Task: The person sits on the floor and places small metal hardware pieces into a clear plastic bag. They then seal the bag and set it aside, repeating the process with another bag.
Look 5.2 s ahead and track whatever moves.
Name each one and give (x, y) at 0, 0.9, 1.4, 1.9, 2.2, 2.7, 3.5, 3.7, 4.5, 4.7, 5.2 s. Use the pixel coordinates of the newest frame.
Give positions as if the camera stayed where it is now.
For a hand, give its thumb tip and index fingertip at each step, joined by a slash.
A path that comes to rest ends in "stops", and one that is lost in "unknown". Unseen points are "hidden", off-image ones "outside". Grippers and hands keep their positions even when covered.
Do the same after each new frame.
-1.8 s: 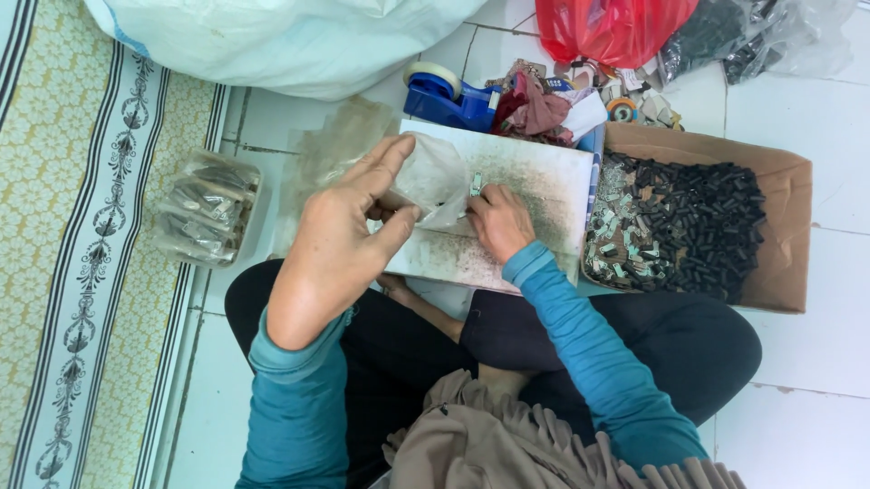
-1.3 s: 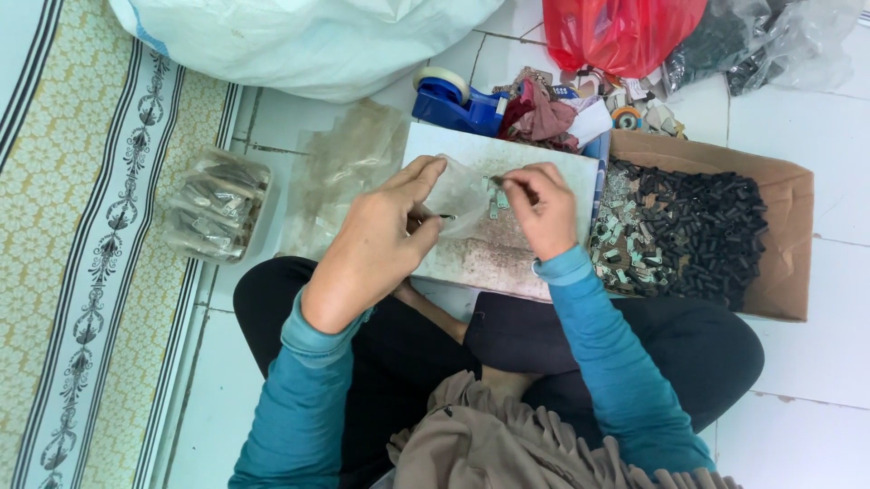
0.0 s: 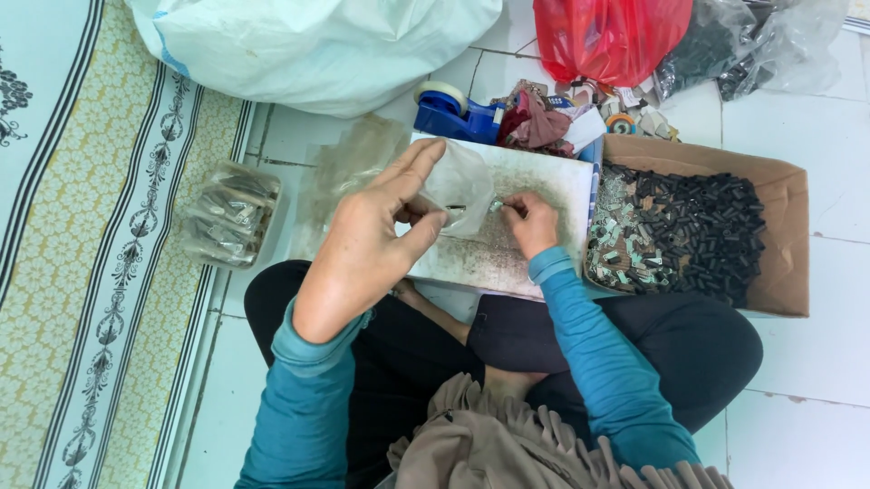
clear plastic bag: (458, 187) (450, 206) (449, 189) (460, 201) (456, 173) (466, 187) (460, 169) (450, 180) (456, 174) (466, 186) (461, 194)
left hand: (435, 219)/(438, 145) (436, 222)/(441, 164) (428, 212)/(435, 145) (443, 214)/(449, 161) (435, 201)/(440, 138) (441, 210)/(448, 149) (434, 195)/(439, 128) (432, 195)/(437, 139) (429, 195)/(439, 134) (439, 198)/(453, 143) (426, 209)/(450, 161)
right hand: (503, 208)/(506, 202) (510, 179)/(512, 162) (489, 135)/(484, 122) (499, 207)/(501, 197) (499, 205)/(503, 199) (514, 182)/(516, 176) (498, 138)/(497, 125) (503, 152)/(500, 142) (492, 215)/(491, 208) (502, 216)/(498, 210) (532, 196)/(518, 184)

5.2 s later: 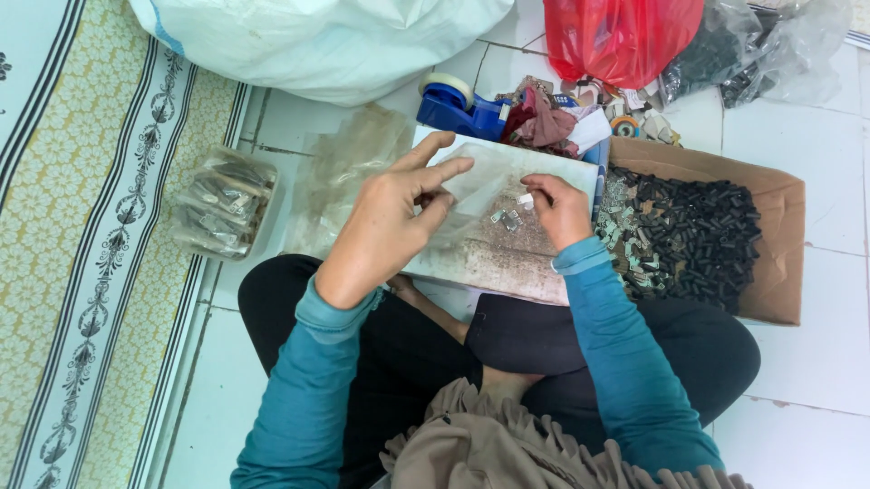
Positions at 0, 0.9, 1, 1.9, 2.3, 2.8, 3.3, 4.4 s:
clear plastic bag: (474, 187) (472, 191) (469, 194) (469, 184) (464, 185) (478, 190) (485, 189) (479, 156)
small flat metal piece: (526, 200) (502, 164) (473, 158) hidden hidden hidden hidden hidden
small flat metal piece: hidden (497, 214) (497, 214) (505, 220) (520, 200) (538, 188) (489, 157) hidden
left hand: (438, 202)/(464, 153) (444, 200)/(463, 161) (442, 198)/(456, 154) (435, 195)/(447, 142) (436, 197)/(450, 146) (449, 201)/(463, 148) (465, 198)/(480, 143) (450, 177)/(461, 116)
right hand: (534, 192)/(521, 179) (520, 141)/(511, 119) (494, 143)/(481, 123) (511, 225)/(503, 217) (525, 204)/(522, 195) (544, 193)/(541, 177) (512, 158)/(498, 140) (524, 181)/(524, 171)

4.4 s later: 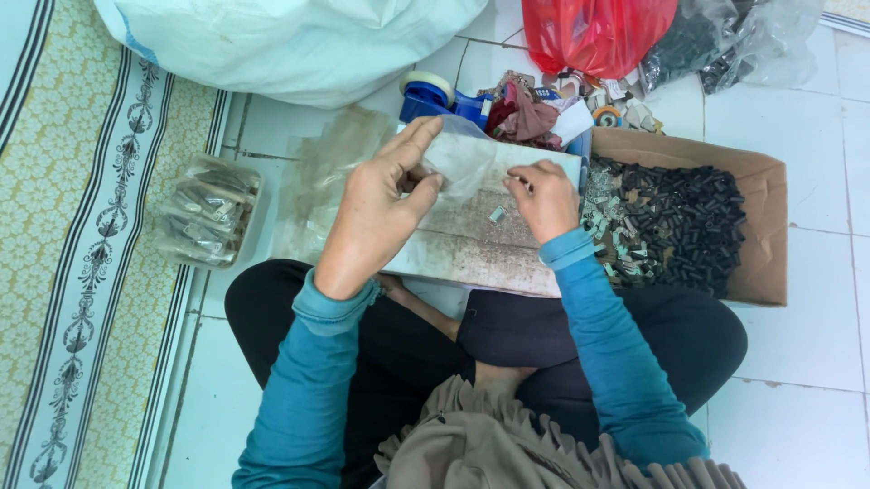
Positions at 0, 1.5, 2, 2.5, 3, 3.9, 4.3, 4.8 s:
clear plastic bag: (459, 158) (467, 178) (467, 182) (469, 184) (466, 185) (484, 207) (498, 206) (507, 203)
small flat metal piece: (496, 215) (529, 173) hidden hidden hidden hidden hidden hidden
left hand: (432, 180)/(439, 119) (440, 198)/(450, 142) (443, 204)/(453, 144) (446, 205)/(455, 147) (441, 201)/(449, 143) (451, 235)/(434, 194) (474, 234)/(468, 225) (465, 246)/(446, 204)
right hand: (510, 179)/(510, 168) (534, 165)/(530, 150) (486, 157)/(471, 130) (476, 156)/(467, 130) (465, 200)/(464, 155) (520, 186)/(520, 162) (526, 223)/(558, 163) (514, 221)/(508, 215)

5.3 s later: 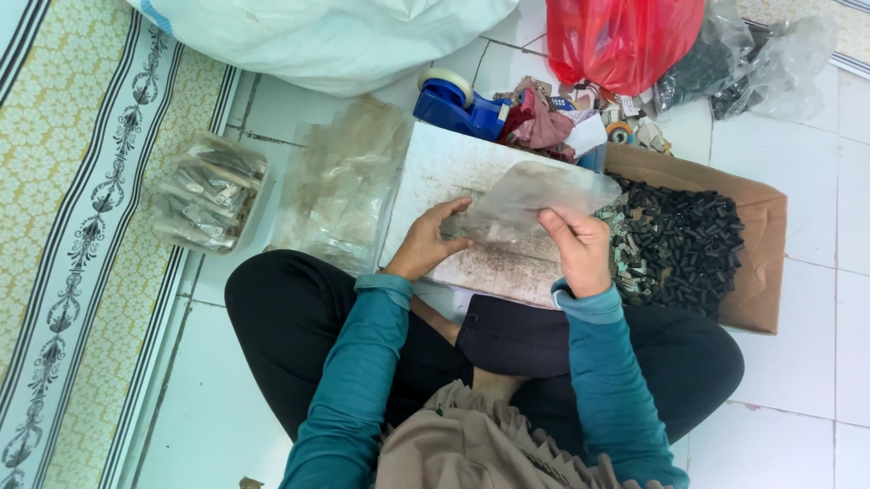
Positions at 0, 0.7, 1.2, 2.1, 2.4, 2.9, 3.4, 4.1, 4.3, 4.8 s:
clear plastic bag: (530, 204) (521, 199) (515, 212) (528, 206) (514, 215) (513, 219) (517, 221) (516, 221) (516, 224) (516, 213)
left hand: (475, 245)/(471, 199) (473, 244)/(469, 207) (490, 258)/(481, 239) (488, 252)/(486, 223) (479, 245)/(479, 212) (485, 253)/(486, 228) (492, 257)/(487, 242) (499, 265)/(500, 246) (509, 269)/(506, 248) (495, 257)/(490, 223)
right hand: (537, 213)/(531, 207) (525, 214)/(522, 205) (529, 222)/(525, 211) (538, 220)/(534, 209) (519, 224)/(517, 215) (522, 225)/(520, 214) (535, 220)/(530, 210) (533, 221)/(530, 212) (529, 228)/(525, 218) (528, 221)/(526, 209)

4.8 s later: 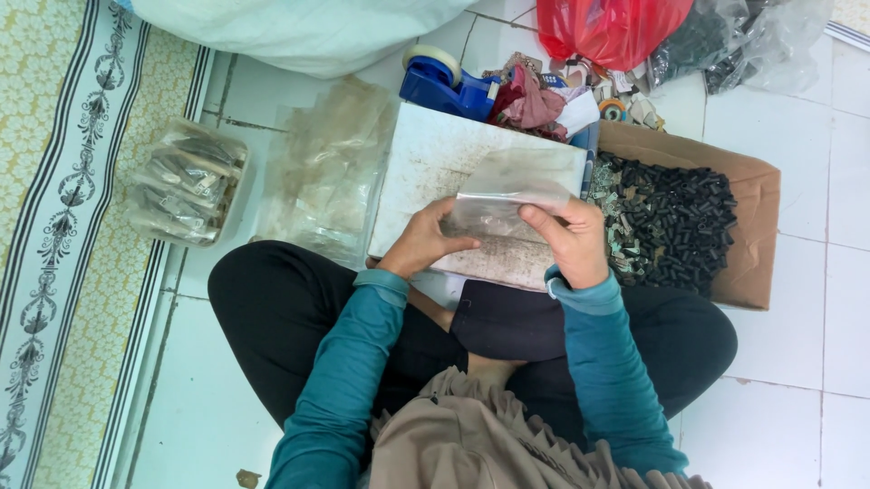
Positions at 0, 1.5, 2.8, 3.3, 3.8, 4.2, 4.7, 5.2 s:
clear plastic bag: (506, 201) (475, 241) (478, 237) stops
left hand: (486, 247)/(481, 212) (446, 189)/(469, 172) (458, 211)/(469, 202) (458, 221)/(444, 219) (435, 203)/(435, 198) (468, 218)/(472, 203) (467, 227)/(470, 217) (467, 225)/(470, 214)
right hand: (518, 209)/(516, 198) (517, 266)/(483, 260) (512, 213)/(494, 202) (495, 227)/(504, 225) (506, 227)/(514, 213) (511, 225)/(504, 198) (500, 229)/(483, 217) (506, 225)/(499, 203)

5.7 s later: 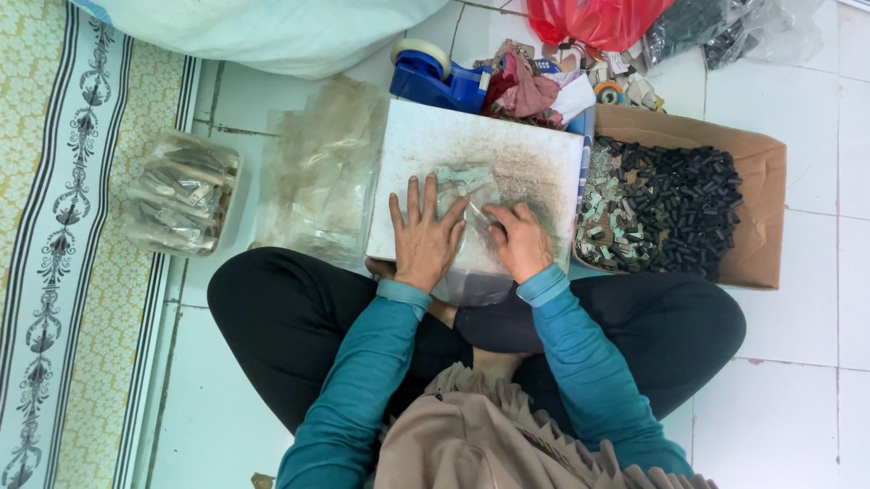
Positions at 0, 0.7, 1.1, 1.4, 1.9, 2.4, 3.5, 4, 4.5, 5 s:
clear plastic bag: (473, 234) (470, 228) (472, 228) (471, 220) (469, 206) (470, 209) (472, 213) (470, 219) (464, 213) (466, 203)
left hand: (465, 220)/(465, 200) (431, 278)/(469, 245) (445, 271)/(473, 238) (458, 255)/(465, 227) (448, 206)/(443, 225) (449, 207)/(440, 221) (453, 211)/(448, 230) (455, 216)/(447, 240) (486, 257)/(471, 212) (480, 268)/(463, 218)
right hand: (493, 226)/(486, 209) (522, 287)/(481, 242) (507, 278)/(483, 238) (496, 239)/(497, 226) (494, 234)/(502, 201) (501, 198)/(502, 190) (498, 197)/(502, 179) (480, 208)/(486, 191) (481, 207)/(482, 188) (457, 247)/(470, 209)

